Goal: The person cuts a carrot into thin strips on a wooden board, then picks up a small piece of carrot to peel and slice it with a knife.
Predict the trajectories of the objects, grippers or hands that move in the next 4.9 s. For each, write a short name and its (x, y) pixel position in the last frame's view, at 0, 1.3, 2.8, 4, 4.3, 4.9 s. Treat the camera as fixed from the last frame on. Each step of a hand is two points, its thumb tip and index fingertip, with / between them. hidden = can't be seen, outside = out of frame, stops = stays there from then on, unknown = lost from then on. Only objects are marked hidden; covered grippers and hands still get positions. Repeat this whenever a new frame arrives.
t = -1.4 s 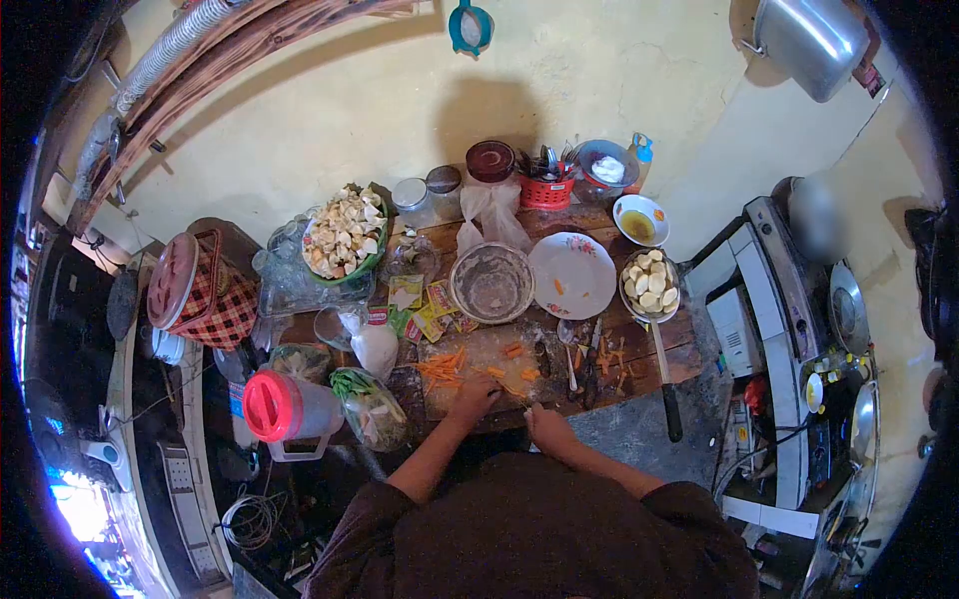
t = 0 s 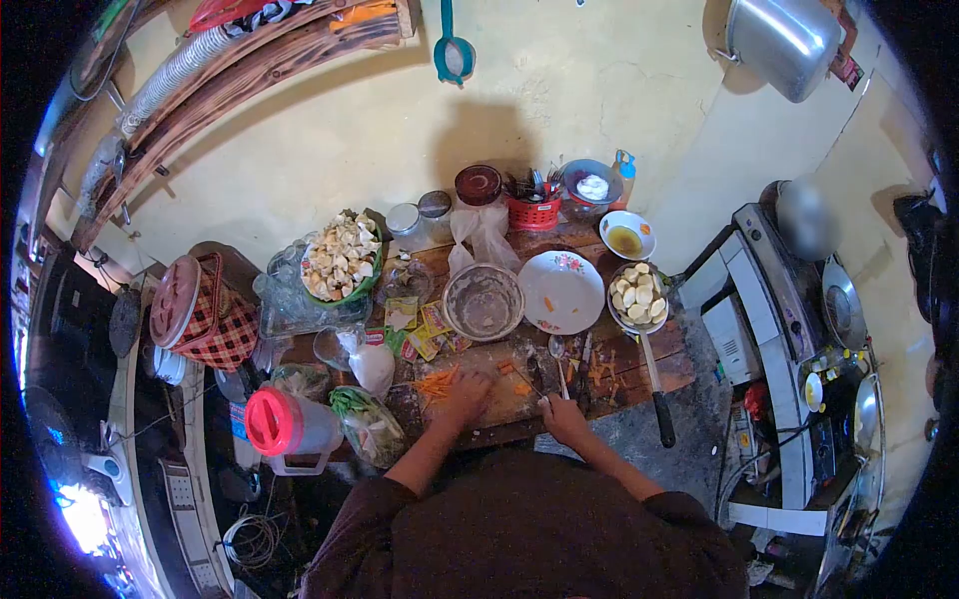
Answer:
small kitchen knife: (541, 389) (520, 404) (509, 408) (515, 409) (525, 403) (505, 414)
left hand: (489, 394)/(490, 379) (504, 420)/(506, 409) (502, 426)/(500, 407) (503, 427)/(501, 404) (480, 402)/(478, 387) (471, 393)/(465, 384)
right hand: (543, 400)/(551, 405) (532, 419)/(539, 421) (524, 422)/(535, 422) (529, 419)/(539, 419) (539, 416)/(547, 420) (518, 430)/(526, 431)

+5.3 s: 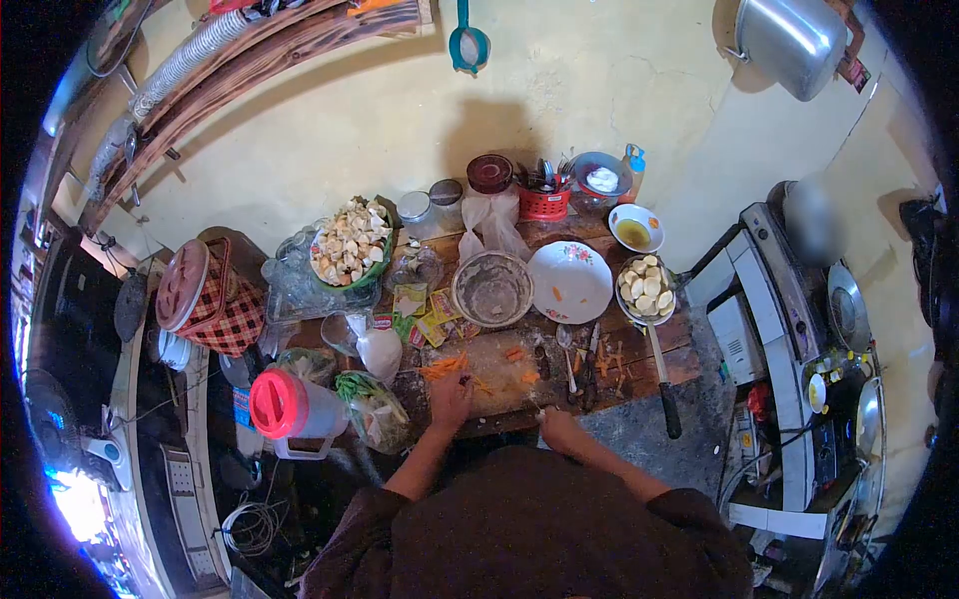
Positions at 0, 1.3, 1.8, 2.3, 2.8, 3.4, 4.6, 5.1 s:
small kitchen knife: (535, 401) (553, 383) (526, 389) (531, 390) (520, 399) (516, 401) stops
bunch of thin carrot strips: (482, 386) (482, 386) (461, 371) stops
left hand: (470, 384)/(466, 378) (511, 399)/(515, 381) (469, 388)/(466, 380) (504, 400)/(504, 395) (507, 417)/(507, 396) stops
right hand: (541, 417)/(548, 417) (556, 392)/(562, 400) (538, 405)/(546, 409) (543, 404)/(550, 410) (530, 413)/(537, 416) stops

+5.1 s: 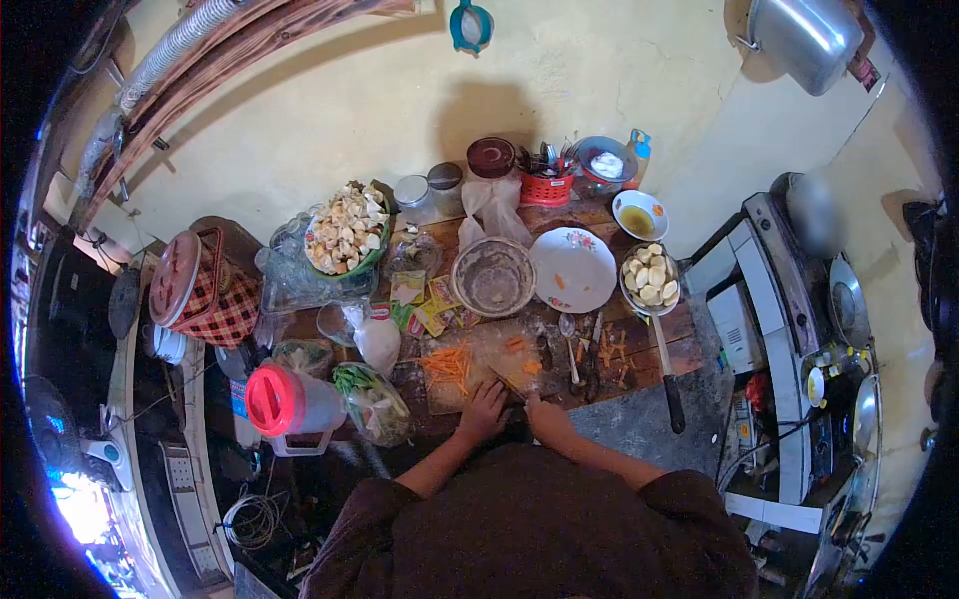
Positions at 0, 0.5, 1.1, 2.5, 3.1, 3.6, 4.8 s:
small kitchen knife: (514, 389) (547, 375) (557, 362) (564, 366) (558, 362) (563, 383) (533, 383)
small carrot piece: (532, 367) (532, 367) (532, 367) (532, 367) (532, 367) (532, 367) (492, 363)
left hand: (507, 412)/(504, 389) (518, 389)/(516, 376) (483, 372)/(487, 363) (526, 370)/(522, 363) (520, 372)/(517, 366) (514, 375)/(515, 362) (488, 374)/(490, 363)
right hand: (528, 408)/(537, 406) (550, 388)/(557, 389) (563, 376)/(567, 380) (570, 379)/(574, 381) (563, 375)/(567, 380) (565, 399)/(570, 403) (543, 400)/(549, 403)

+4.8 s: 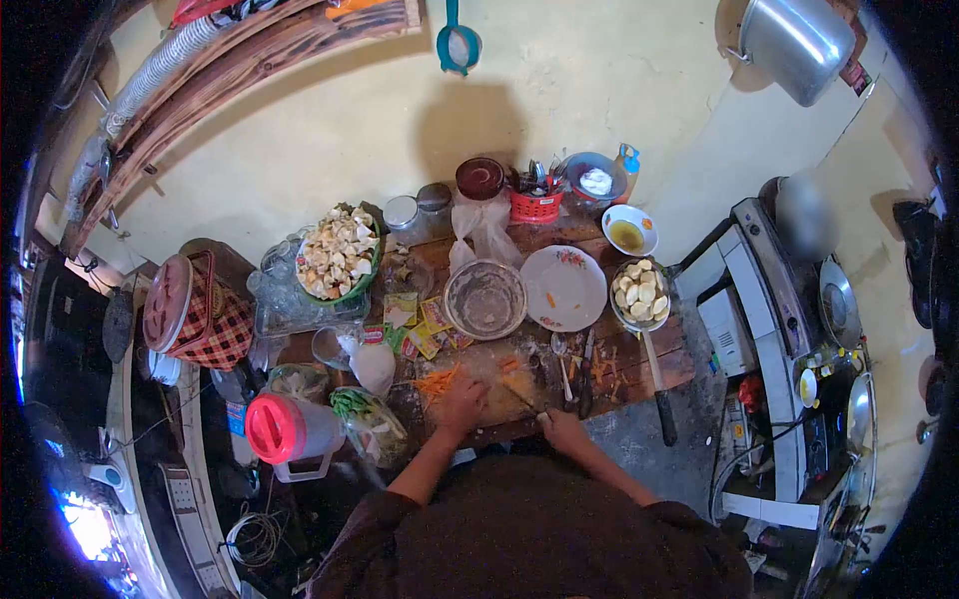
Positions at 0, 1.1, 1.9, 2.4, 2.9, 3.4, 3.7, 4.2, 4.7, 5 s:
small kitchen knife: (527, 403) (501, 409) (500, 408) (506, 413) (500, 411) (540, 405) (526, 410) (529, 402) (530, 404) (518, 405)
small carrot piece: (487, 385) (489, 404) (490, 404) (492, 404) (495, 404) hidden hidden hidden hidden hidden
left hand: (483, 395)/(485, 385) (489, 417)/(490, 407) (488, 416)/(488, 411) (488, 417)/(487, 410) (487, 416)/(486, 411) (508, 420)/(511, 409) (477, 403)/(474, 394) (495, 395)/(494, 381) (501, 407)/(507, 397) (491, 407)/(494, 396)
right hand: (537, 420)/(544, 422) (509, 425)/(519, 425) (506, 423)/(516, 421) (508, 425)/(518, 426) (510, 425)/(520, 424) (540, 421)/(550, 422) (533, 431)/(544, 430) (538, 419)/(544, 420) (539, 422)/(545, 424) (528, 422)/(534, 423)

